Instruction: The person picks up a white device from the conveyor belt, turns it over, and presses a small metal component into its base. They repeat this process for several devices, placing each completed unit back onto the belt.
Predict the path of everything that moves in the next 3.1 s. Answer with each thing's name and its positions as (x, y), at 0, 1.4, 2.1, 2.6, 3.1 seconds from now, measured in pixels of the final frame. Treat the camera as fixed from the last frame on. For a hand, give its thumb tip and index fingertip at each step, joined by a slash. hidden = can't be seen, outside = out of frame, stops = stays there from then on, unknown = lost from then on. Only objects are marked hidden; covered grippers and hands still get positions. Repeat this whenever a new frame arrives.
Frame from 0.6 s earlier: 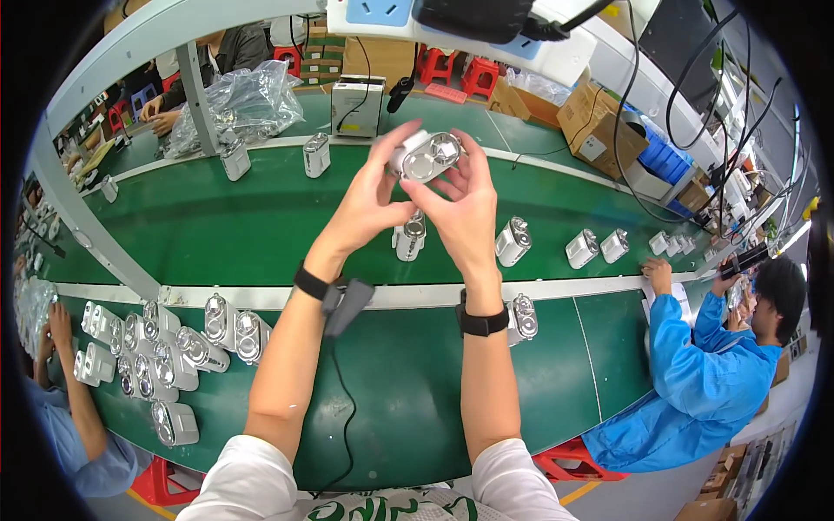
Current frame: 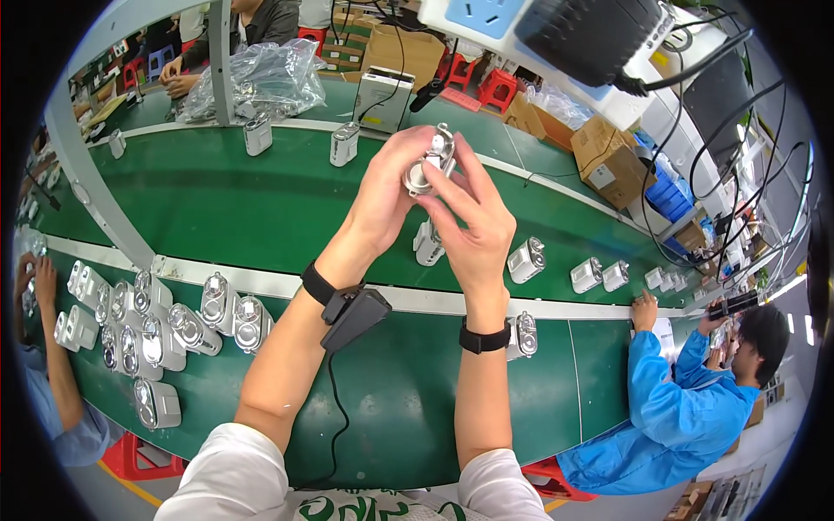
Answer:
white device with chrome end: (430, 162) (416, 168) (415, 163) (453, 188) (492, 217)
left hand: (421, 133)/(437, 130) (445, 206)/(449, 148) (453, 194)/(435, 136) (416, 141)/(476, 143) (471, 265)/(506, 136)
right hand: (421, 201)/(428, 166) (437, 217)/(455, 147) (417, 216)/(472, 137) (425, 231)/(472, 146) (482, 270)/(503, 177)

